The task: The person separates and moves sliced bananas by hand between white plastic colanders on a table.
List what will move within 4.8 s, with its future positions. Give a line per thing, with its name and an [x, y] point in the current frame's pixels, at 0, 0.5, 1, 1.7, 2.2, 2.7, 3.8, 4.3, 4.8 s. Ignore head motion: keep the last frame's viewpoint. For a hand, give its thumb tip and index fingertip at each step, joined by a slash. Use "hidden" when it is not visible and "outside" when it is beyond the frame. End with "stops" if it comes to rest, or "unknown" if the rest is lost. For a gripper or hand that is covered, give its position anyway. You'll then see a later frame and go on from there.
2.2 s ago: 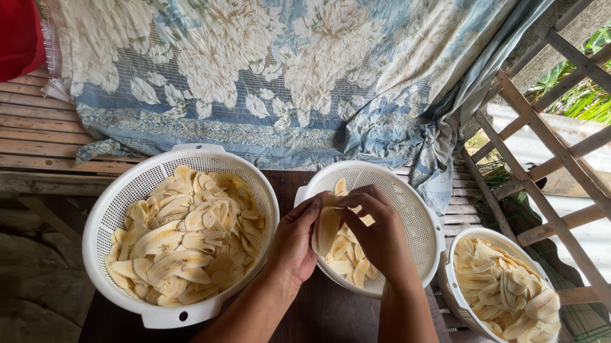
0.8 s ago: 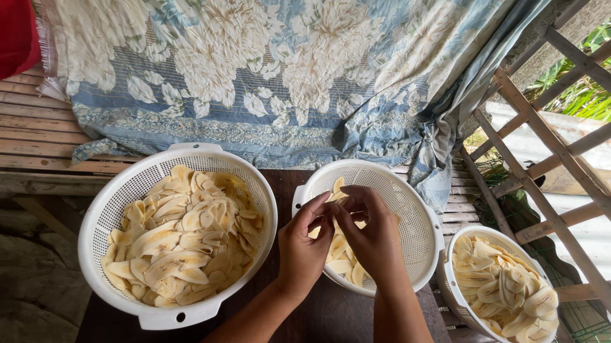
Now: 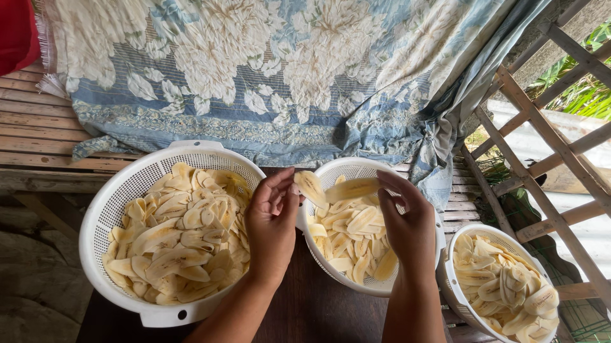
small stack of banana slices: [310, 189] [345, 207] hidden hidden hidden hidden hidden hidden hidden
clump of banana slices: hidden hidden hidden hidden [258, 176] [335, 213] [335, 213] [343, 202] [287, 187]
left hand: [296, 190]/[294, 174] [341, 220]/[338, 197] [226, 234]/[227, 204] [201, 200]/[209, 195] [246, 176]/[255, 153] [329, 209]/[329, 183] [325, 215]/[316, 182] [334, 227]/[322, 178] [279, 191]/[256, 154]
right hand: [382, 193]/[382, 173] [356, 209]/[351, 190] [401, 195]/[397, 188] [379, 199]/[373, 192] [321, 224]/[320, 201] [385, 198]/[384, 183] [381, 189]/[380, 177] [349, 204]/[348, 185] [368, 195]/[365, 184]

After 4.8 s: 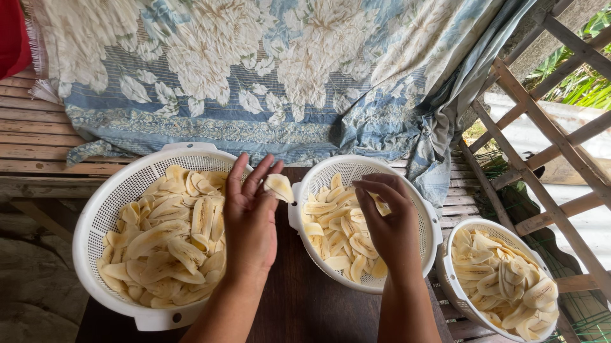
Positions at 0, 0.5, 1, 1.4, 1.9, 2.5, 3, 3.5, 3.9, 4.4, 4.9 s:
clump of banana slices: [279, 188] [329, 202] [329, 202] [328, 203] [327, 204] [299, 194] [312, 201] [333, 198] [327, 201] hidden hidden
left hand: [271, 192]/[247, 155] [331, 226]/[324, 183] [331, 229]/[334, 192] [332, 226]/[328, 190] [324, 221]/[299, 165] [292, 204]/[266, 156] [306, 213]/[278, 161] [336, 220]/[329, 203] [318, 208]/[314, 199] [324, 209]/[321, 204] [289, 191]/[294, 165]
right hand: [361, 194]/[357, 183] [328, 216]/[332, 186] [326, 215]/[339, 178] [325, 217]/[337, 178] [336, 215]/[339, 180] [363, 200]/[363, 193] [327, 215]/[324, 200] [348, 199]/[349, 183] [342, 205]/[344, 190] [366, 195]/[364, 176] [390, 205]/[395, 177]

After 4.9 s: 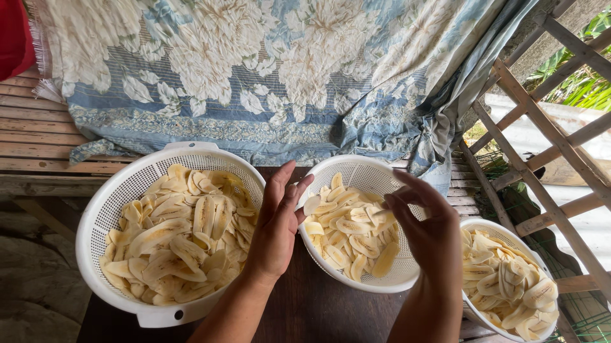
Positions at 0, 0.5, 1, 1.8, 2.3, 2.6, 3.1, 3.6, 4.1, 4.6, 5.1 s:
long banana slice: hidden hidden hidden [297, 222] [297, 229] [314, 220] [356, 204] hidden hidden hidden hidden
thin banana slice: hidden hidden hidden hidden hidden hidden hidden hidden [270, 234] [354, 202] hidden
left hand: [289, 188]/[295, 164] [282, 195]/[299, 163] [214, 216]/[195, 205] [302, 219]/[293, 215] [301, 215]/[304, 213] [303, 223]/[305, 209] [250, 204]/[251, 194] [212, 234]/[205, 233] [264, 229]/[258, 230] [173, 248]/[203, 245] [220, 216]/[225, 218]
right hand: [390, 203]/[395, 176] [339, 236]/[335, 223] [393, 199]/[392, 195] [313, 227]/[315, 196] [318, 215]/[317, 210] [324, 221]/[327, 219] [381, 199]/[380, 197] [361, 201]/[354, 193] [277, 246]/[278, 210] [371, 197]/[366, 188] [299, 225]/[297, 204]

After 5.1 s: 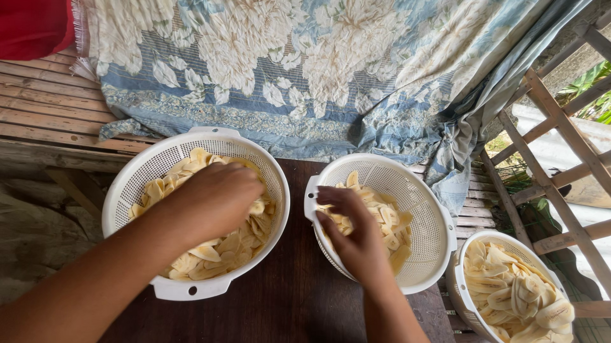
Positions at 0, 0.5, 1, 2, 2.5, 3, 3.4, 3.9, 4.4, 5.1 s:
long banana slice: [256, 206] [300, 198] [361, 206] hidden hidden hidden hidden hidden hidden hidden
small stack of banana slices: hidden hidden [187, 188] [235, 176] [329, 191] [324, 192] [325, 192] [327, 196] [329, 191] hidden
left hand: [239, 201]/[243, 203] [280, 187]/[275, 185] [192, 198]/[185, 180] [237, 179]/[243, 170] [322, 188]/[330, 180] [306, 182]/[313, 175] [311, 185]/[317, 176] [318, 187]/[322, 185] [325, 194]/[332, 183] [201, 206]/[211, 191]
right hand: [315, 217]/[315, 196] [333, 214]/[329, 204] [385, 188]/[383, 179] [330, 210]/[325, 196] [356, 212]/[357, 194] [376, 202]/[376, 182] [348, 207]/[349, 182] [362, 210]/[363, 207] [405, 187]/[409, 171] [408, 198]/[405, 183]

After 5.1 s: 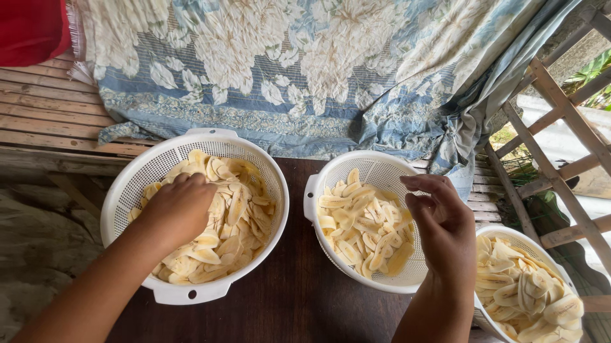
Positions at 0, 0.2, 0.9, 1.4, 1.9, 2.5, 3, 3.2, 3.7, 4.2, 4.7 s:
stack of long banana slices: hidden hidden [173, 170] [308, 197] [325, 200] [332, 179] [338, 178] [335, 177] [336, 183] [337, 191] [338, 183]
left hand: [202, 208]/[211, 193] [196, 211]/[201, 197] [179, 174]/[178, 169] [298, 167]/[309, 166] [300, 174]/[310, 168] [321, 189]/[326, 169] [323, 195]/[326, 170] [325, 196]/[324, 168] [332, 198]/[323, 170] [323, 201]/[323, 175] [331, 198]/[327, 170]
right hand: [410, 197]/[406, 182] [402, 199]/[398, 185] [394, 197]/[389, 186] [336, 213]/[340, 183] [392, 195]/[392, 186] [343, 210]/[339, 188] [340, 208]/[344, 187] [339, 204]/[343, 185] [354, 197]/[349, 189] [411, 178]/[407, 172] [341, 210]/[344, 186]

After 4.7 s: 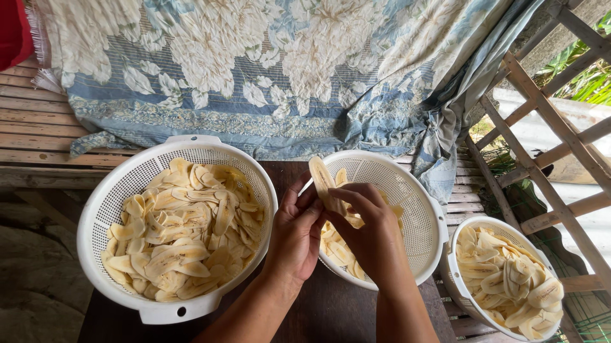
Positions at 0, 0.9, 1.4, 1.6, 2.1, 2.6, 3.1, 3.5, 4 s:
stack of long banana slices: [326, 187] [324, 190] [324, 187] [339, 195] [335, 190] [336, 192] [341, 194] [331, 200] [276, 180]
left hand: [319, 202]/[313, 173] [316, 203]/[313, 175] [320, 202]/[319, 176] [335, 214]/[337, 186] [328, 202]/[332, 195] [333, 206]/[336, 187] [333, 208]/[338, 190] [327, 203]/[330, 197] [252, 172]/[258, 164]
right hand: [330, 215]/[332, 190] [356, 193]/[351, 188] [365, 191]/[367, 183] [342, 197]/[346, 184] [338, 204]/[338, 190] [341, 205]/[342, 183] [343, 205]/[344, 184] [335, 212]/[335, 190] [395, 199]/[397, 178]

